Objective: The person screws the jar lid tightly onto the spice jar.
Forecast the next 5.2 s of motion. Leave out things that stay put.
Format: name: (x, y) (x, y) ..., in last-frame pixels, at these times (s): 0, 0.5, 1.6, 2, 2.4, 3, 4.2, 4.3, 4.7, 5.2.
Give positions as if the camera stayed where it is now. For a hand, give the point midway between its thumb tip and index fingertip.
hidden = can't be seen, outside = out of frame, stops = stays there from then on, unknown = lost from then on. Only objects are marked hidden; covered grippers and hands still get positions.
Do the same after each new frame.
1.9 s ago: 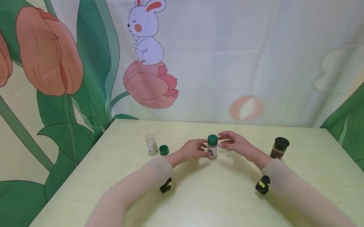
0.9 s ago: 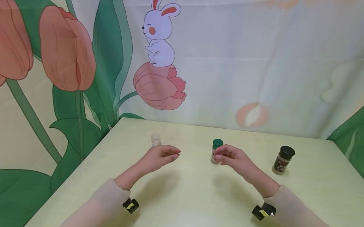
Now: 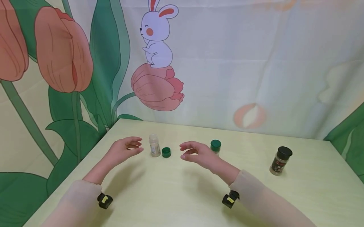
green jar lid: (166, 152) (166, 152) (166, 152) (166, 151) (166, 151) (167, 150) (162, 138) (162, 138) (162, 136) (161, 134)
left hand: (144, 141) (150, 133) (156, 141) stops
right hand: (177, 147) (170, 139) (165, 145) (164, 147) (164, 149) (165, 148) (161, 137) (160, 136) (160, 135) (156, 133)

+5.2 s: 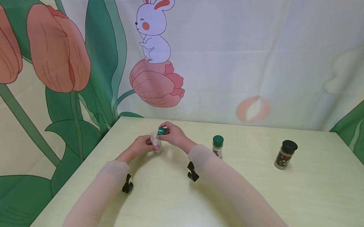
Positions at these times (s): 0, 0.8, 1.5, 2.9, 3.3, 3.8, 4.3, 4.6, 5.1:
green jar lid: (162, 131) (154, 131) stops

